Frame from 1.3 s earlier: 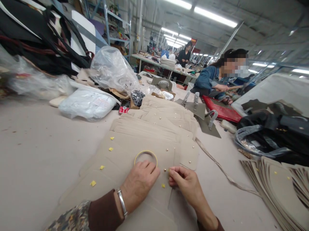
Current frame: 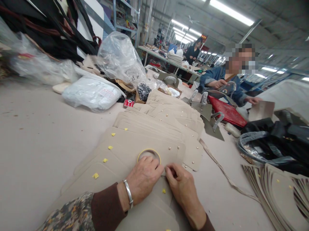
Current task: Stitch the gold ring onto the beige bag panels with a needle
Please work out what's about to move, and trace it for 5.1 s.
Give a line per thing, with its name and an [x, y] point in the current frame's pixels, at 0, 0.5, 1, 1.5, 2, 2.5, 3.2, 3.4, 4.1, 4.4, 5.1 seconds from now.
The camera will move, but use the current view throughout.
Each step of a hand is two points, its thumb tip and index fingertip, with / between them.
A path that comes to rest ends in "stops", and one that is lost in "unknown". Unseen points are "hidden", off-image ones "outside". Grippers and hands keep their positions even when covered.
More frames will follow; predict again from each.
yellow tape roll (gold ring): [149, 160] [155, 161] [156, 166] [152, 162] [151, 163] [148, 164] [155, 169] [158, 171] [160, 168] [155, 161] [154, 160]
left hand: [156, 172]/[158, 175] [163, 173]/[171, 166] [167, 180]/[168, 177] [163, 176]/[162, 181] [158, 177]/[159, 180] [155, 176]/[158, 178] [165, 178]/[173, 167] [170, 183]/[177, 169] [168, 179]/[167, 185] [163, 176]/[162, 177] [162, 176]/[162, 177]
right hand: [169, 169]/[166, 172] [175, 178]/[170, 176] [174, 180]/[168, 184] [173, 167]/[171, 170] [170, 165]/[167, 169] [172, 168]/[169, 170] [175, 178]/[171, 174] [175, 181]/[168, 179] [178, 172]/[177, 177] [175, 173]/[174, 178] [178, 175]/[175, 178]

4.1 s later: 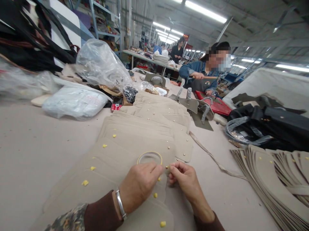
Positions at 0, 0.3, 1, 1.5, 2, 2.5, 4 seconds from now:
yellow tape roll (gold ring): [150, 164] [147, 159] [146, 158] [148, 159] [151, 165] [151, 163] hidden
left hand: [158, 173]/[158, 179] [156, 172]/[155, 173] [155, 172]/[154, 173] [154, 170]/[155, 174] [161, 175]/[167, 161] [159, 171]/[161, 179] unknown
right hand: [168, 165]/[169, 170] [167, 167]/[167, 172] [170, 169]/[168, 172] [167, 176]/[166, 182] [168, 175]/[161, 173] [167, 171]/[166, 175] [168, 160]/[165, 162]

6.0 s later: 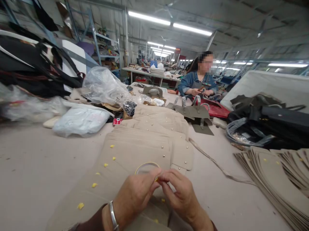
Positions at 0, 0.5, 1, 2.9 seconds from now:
yellow tape roll (gold ring): [148, 174] [144, 171] [145, 170] [158, 170]
left hand: [158, 185]/[162, 171] [154, 179]/[154, 187] [154, 182]/[153, 185] [160, 183]/[163, 166]
right hand: [164, 181]/[158, 181] [160, 181]/[159, 186] [162, 176]/[164, 183] [165, 178]/[160, 174]

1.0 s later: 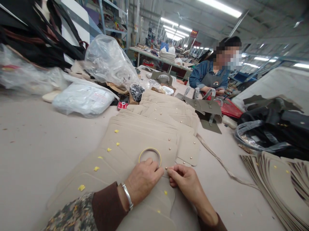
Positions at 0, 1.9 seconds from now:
yellow tape roll (gold ring): [150, 160] [167, 164]
left hand: [158, 174]/[157, 176] [169, 178]/[173, 161]
right hand: [168, 169]/[169, 175] [173, 173]/[168, 169]

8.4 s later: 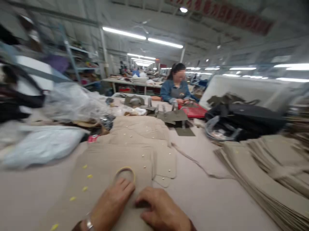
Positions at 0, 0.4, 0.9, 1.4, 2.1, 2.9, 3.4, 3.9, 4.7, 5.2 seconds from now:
yellow tape roll (gold ring): hidden [116, 187] [119, 188] [122, 187] [120, 190] [118, 192] [123, 189] [128, 184] [120, 192] [122, 190]
right hand: [142, 217]/[134, 208] [146, 223]/[132, 216] [140, 188]/[134, 186] [141, 188]/[136, 193] [141, 199]/[142, 206] [142, 200]/[144, 204] unknown

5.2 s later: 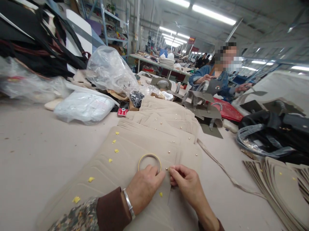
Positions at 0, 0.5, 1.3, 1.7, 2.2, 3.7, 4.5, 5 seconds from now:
yellow tape roll (gold ring): [150, 166] [148, 166] [146, 160] [150, 166] [153, 167] [143, 166] [144, 165] [153, 169]
left hand: [157, 179]/[159, 181] [155, 179]/[158, 181] [154, 169]/[156, 172] [158, 172]/[164, 160] [159, 180]/[163, 176] [151, 177]/[152, 180] [154, 177]/[154, 180] [162, 180]/[169, 166]
right hand: [170, 168]/[168, 172] [169, 169]/[166, 167] [167, 175]/[164, 177] [167, 180]/[163, 177] [166, 180]/[162, 183] [165, 186]/[164, 194] [164, 186]/[162, 191] [173, 183]/[168, 176]

